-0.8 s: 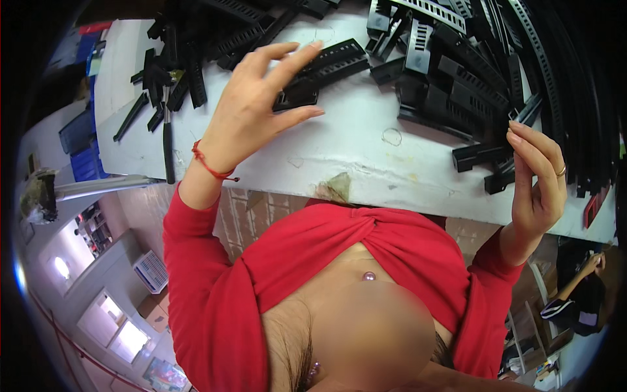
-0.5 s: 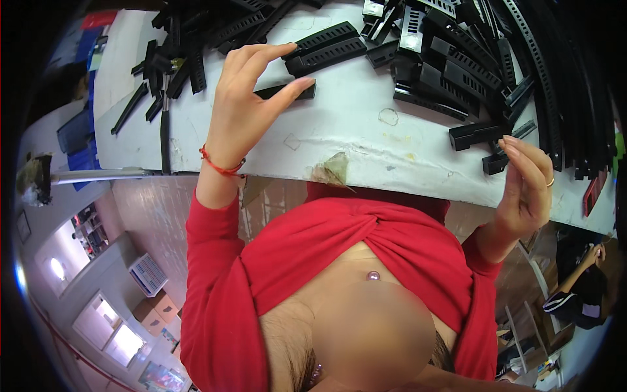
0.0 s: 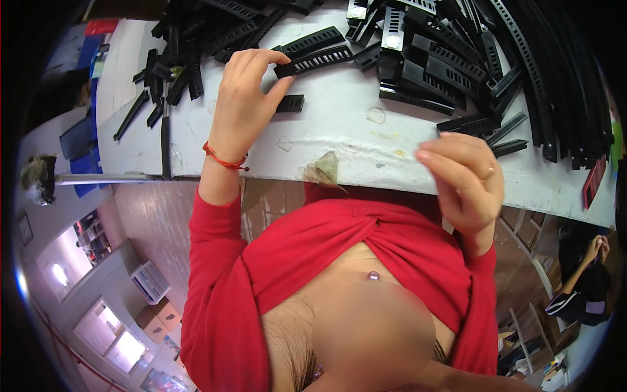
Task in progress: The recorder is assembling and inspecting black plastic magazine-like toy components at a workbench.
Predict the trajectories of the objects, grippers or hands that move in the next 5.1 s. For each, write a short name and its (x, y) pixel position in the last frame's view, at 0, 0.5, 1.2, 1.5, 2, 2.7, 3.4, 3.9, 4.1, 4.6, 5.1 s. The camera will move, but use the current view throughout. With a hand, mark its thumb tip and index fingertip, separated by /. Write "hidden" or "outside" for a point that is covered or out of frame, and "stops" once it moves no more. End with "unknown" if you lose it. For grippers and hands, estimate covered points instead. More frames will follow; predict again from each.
black slotted plastic magazine piece: (310, 42) (310, 42) (301, 40) outside hidden hidden hidden hidden hidden hidden hidden
black slotted plastic magazine piece: (284, 103) (284, 103) (284, 103) (284, 103) (284, 103) (281, 92) outside hidden hidden hidden hidden
left hand: (285, 78)/(283, 61) (183, 3)/outside (267, 56)/(269, 40) (221, 4)/outside (239, 85)/(245, 65) (240, 102)/(254, 86) outside outside outside outside outside
right hand: (426, 162)/(420, 149) (368, 158)/(346, 144) (373, 165)/(353, 157) (378, 167)/(362, 161) (374, 166)/(359, 154) (362, 187)/(345, 177) (384, 157)/(367, 155) (389, 150)/(369, 145) (384, 148)/(368, 141) (385, 149)/(370, 139) (380, 157)/(362, 149)

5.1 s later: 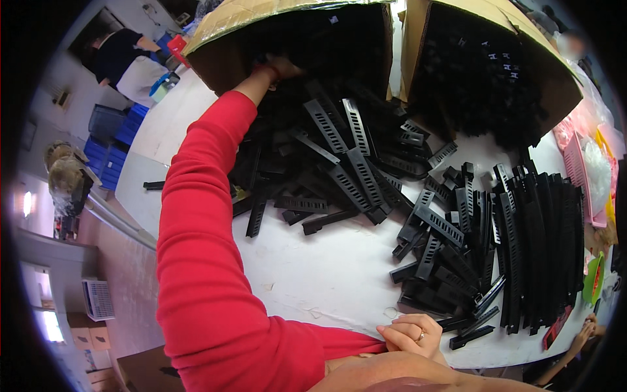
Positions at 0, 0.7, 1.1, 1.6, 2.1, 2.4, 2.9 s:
handful of black plastic magazine pieces: hidden hidden hidden (295, 98) (309, 207) (340, 264) (329, 266)
left hand: (297, 71)/(284, 57) (322, 72)/(311, 64) (294, 95)/(294, 82) (305, 102)/(294, 84) (317, 226)/(318, 204) (334, 280)/(352, 245) (302, 271)/(305, 252)
right hand: (386, 333)/(379, 328) (390, 326)/(383, 317) (390, 326)/(383, 320) (390, 326)/(383, 319) (389, 334)/(379, 323) (385, 326)/(373, 319) (358, 300)/(361, 282)

